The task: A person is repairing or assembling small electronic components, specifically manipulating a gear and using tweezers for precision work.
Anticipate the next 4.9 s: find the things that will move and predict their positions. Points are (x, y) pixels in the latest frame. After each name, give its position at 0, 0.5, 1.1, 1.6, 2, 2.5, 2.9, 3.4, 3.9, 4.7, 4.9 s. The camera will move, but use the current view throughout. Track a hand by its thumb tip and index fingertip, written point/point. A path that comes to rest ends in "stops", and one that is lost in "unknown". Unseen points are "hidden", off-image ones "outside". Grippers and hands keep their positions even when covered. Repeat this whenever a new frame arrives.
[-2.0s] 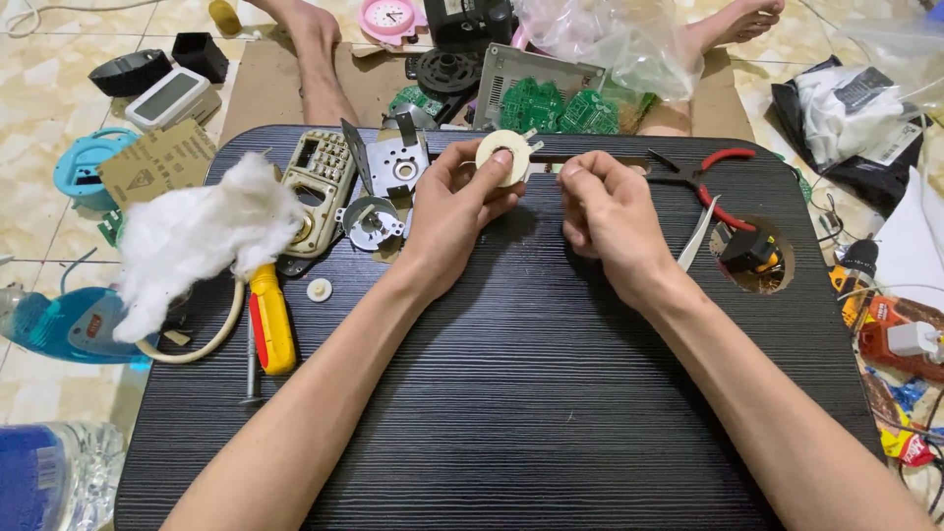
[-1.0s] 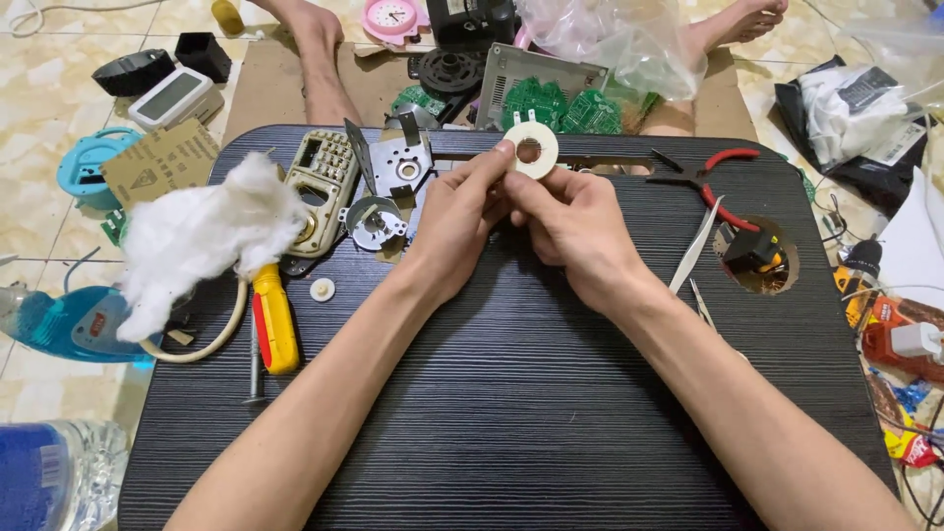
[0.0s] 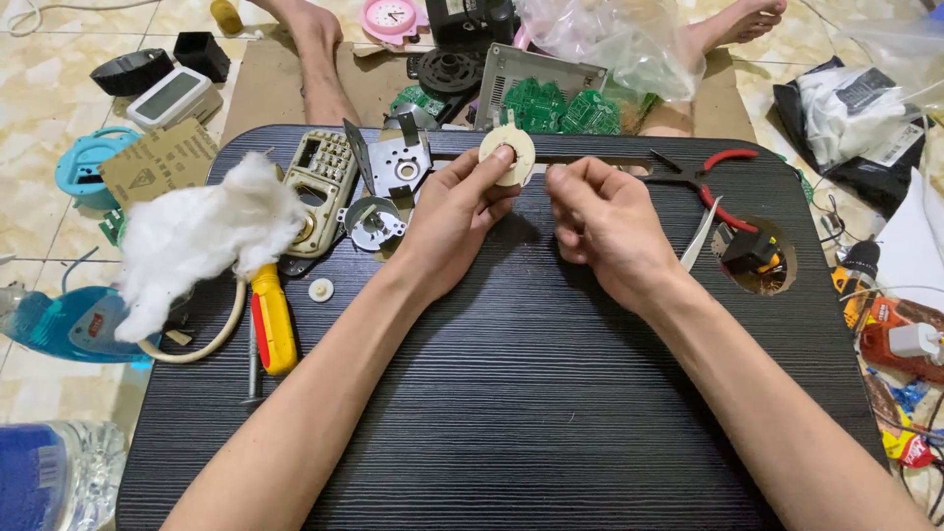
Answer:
cream plastic coil spool with metal tabs: (506, 155) (516, 172) (519, 170) (511, 178) (511, 168) (500, 157) (514, 172) (526, 176) (519, 178) (526, 188) (528, 190)
left hand: (509, 149)/(513, 151) (520, 166)/(510, 148) (522, 164)/(499, 143) (521, 172)/(505, 150) (515, 161)/(498, 146) (501, 147)/(494, 138) (509, 160)/(517, 135) (526, 173)/(521, 140) (525, 170)/(521, 139) (534, 184)/(522, 148) (543, 198)/(533, 153)
right hand: (553, 167)/(554, 186) (544, 165)/(540, 173) (544, 190)/(543, 207) (579, 157)/(561, 186) (525, 194)/(526, 214) (569, 171)/(565, 165) (539, 197)/(538, 178) (543, 187)/(558, 192) (585, 165)/(575, 180) (596, 158)/(591, 170) (637, 134)/(619, 150)

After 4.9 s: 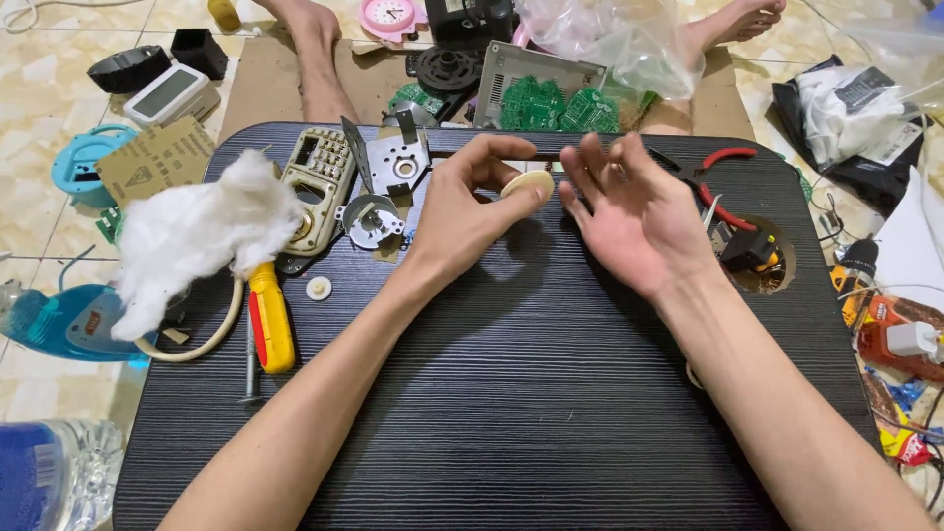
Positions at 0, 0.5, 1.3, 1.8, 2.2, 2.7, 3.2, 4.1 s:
cream plastic coil spool with metal tabs: (528, 187) (504, 180) (510, 196) (522, 202) (506, 194) (535, 214) (524, 206) (513, 202)
left hand: (544, 196)/(534, 151) (521, 184)/(510, 133) (522, 199)/(519, 153) (532, 209)/(528, 161) (521, 197)/(518, 148) (538, 237)/(550, 181) (529, 227)/(540, 168) (519, 223)/(528, 162)
right hand: (638, 132)/(621, 148) (555, 185)/(554, 201) (566, 183)/(560, 203) (669, 107)/(650, 113) (561, 179)/(555, 229) (640, 110)/(582, 104) (659, 113)/(630, 138) (581, 152)/(554, 205)

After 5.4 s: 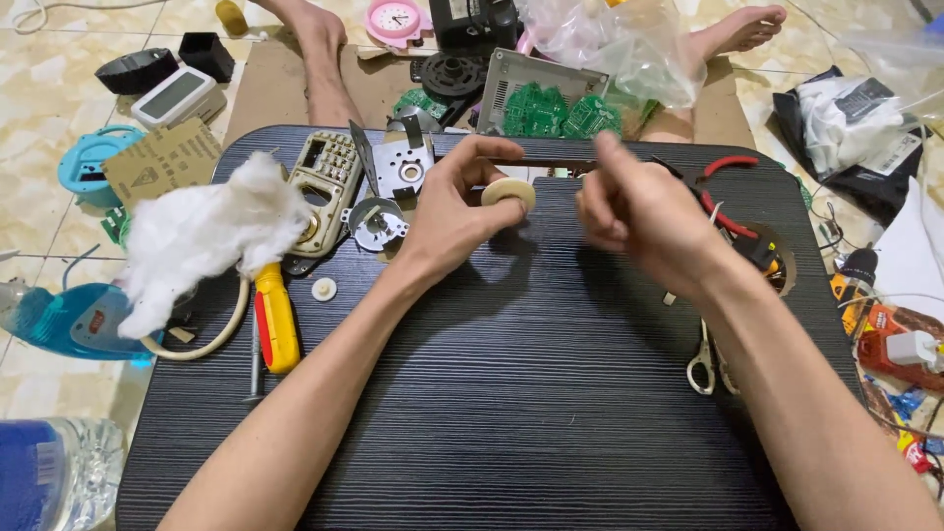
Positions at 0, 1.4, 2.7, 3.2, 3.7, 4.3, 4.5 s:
right hand: (607, 121)/(607, 229) (625, 121)/(553, 134) (564, 172)/(553, 229) (586, 150)/(529, 194) (651, 106)/(563, 106) (602, 165)/(566, 180) (634, 127)/(573, 110)

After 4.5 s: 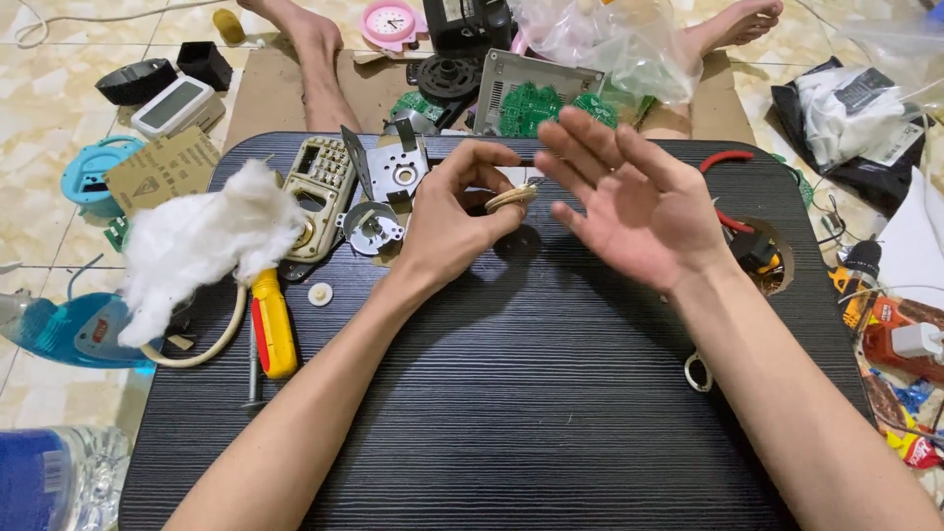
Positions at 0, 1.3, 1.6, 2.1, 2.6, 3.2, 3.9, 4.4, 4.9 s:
cream plastic coil spool with metal tabs: (510, 198) (539, 220) (529, 214) (523, 215) (533, 212) (532, 206) (526, 198) stops
left hand: (521, 210)/(518, 161) (542, 215)/(547, 184) (532, 211)/(535, 172) (525, 212)/(525, 160) (538, 211)/(493, 160) (533, 201)/(501, 150) (526, 192)/(506, 156) (522, 200)/(521, 165) (522, 195)/(522, 161)
right hand: (622, 125)/(562, 110) (561, 195)/(521, 163) (574, 185)/(561, 173) (531, 191)/(531, 162) (557, 164)/(552, 161) (613, 189)/(595, 164) (584, 183)/(574, 186) (599, 196)/(575, 184) (586, 185)/(590, 172)

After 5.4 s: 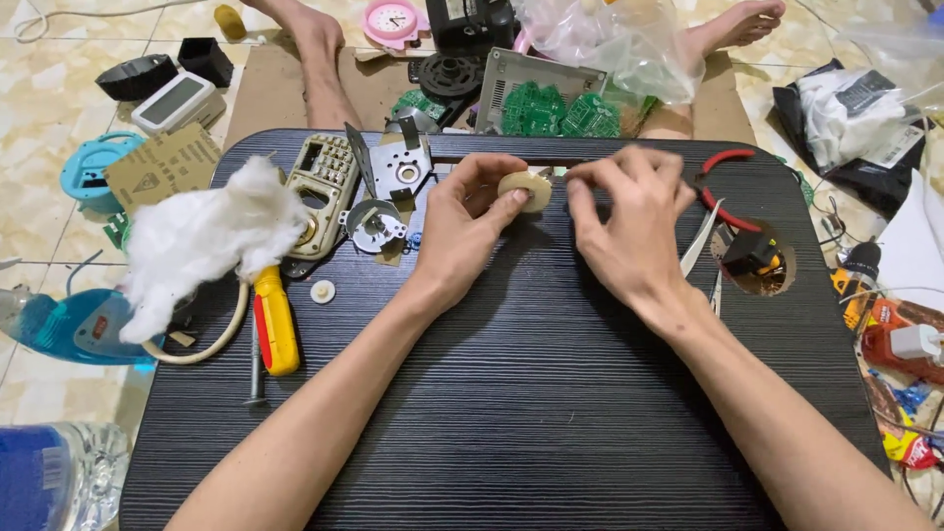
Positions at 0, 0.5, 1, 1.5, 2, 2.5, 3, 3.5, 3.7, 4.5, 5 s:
silver metal tweezers: (698, 242) (698, 242) (698, 242) (704, 223) (673, 249) (633, 217) (644, 179) (636, 177) (625, 179) (621, 186) (625, 189)
left hand: (525, 193)/(523, 161) (534, 203)/(533, 177) (537, 202)/(534, 176) (530, 197)/(527, 171) (528, 195)/(524, 170) (531, 198)/(528, 175) (528, 199)/(529, 179) (525, 203)/(530, 184) (524, 207)/(531, 188) stops
right hand: (576, 186)/(570, 179) (557, 198)/(562, 170) (560, 194)/(562, 189) (612, 268)/(658, 265) (669, 256)/(655, 228) (644, 229)/(625, 198) (629, 177)/(631, 172) (618, 174)/(620, 168) (605, 177)/(609, 172) (599, 183)/(601, 180) (605, 185)/(609, 185)

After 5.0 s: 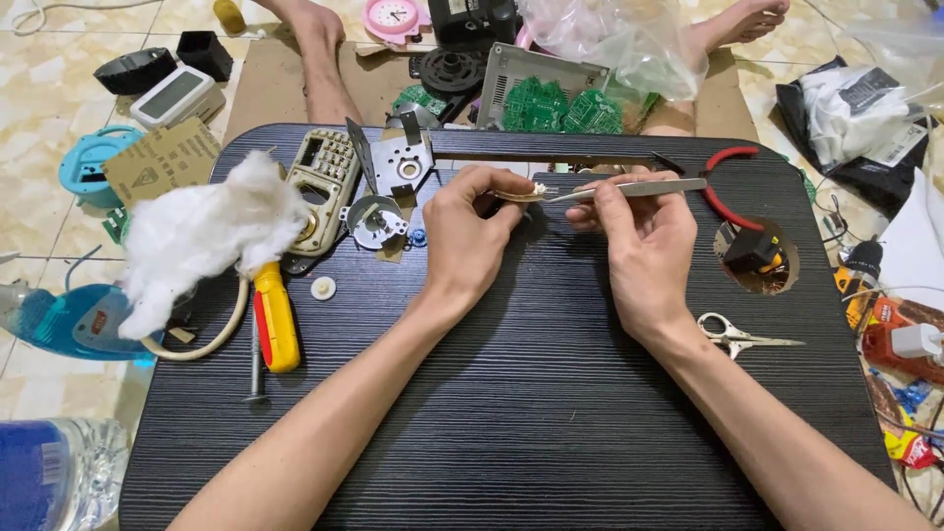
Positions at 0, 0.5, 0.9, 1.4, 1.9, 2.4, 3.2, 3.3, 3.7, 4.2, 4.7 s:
silver metal tweezers: (627, 189) (620, 190) (623, 188) (630, 193) (608, 211) (627, 202) (670, 235) stops
left hand: (520, 206)/(532, 189) (521, 208)/(534, 191) (521, 206)/(531, 189) (520, 201)/(526, 181) (520, 199)/(525, 179) (525, 195)/(527, 177) (527, 199)/(530, 176) (533, 196)/(532, 170) (534, 200)/(530, 170) (532, 202)/(531, 187) (532, 202)/(536, 178)
right hand: (606, 184)/(611, 184) (592, 184)/(595, 186) (608, 182)/(612, 183) (603, 186)/(619, 185) (587, 212)/(596, 209) (620, 207)/(625, 187) (546, 182)/(549, 184) (561, 174)/(560, 180) (552, 192)/(563, 176) (551, 195)/(546, 190) (567, 190)/(561, 199)

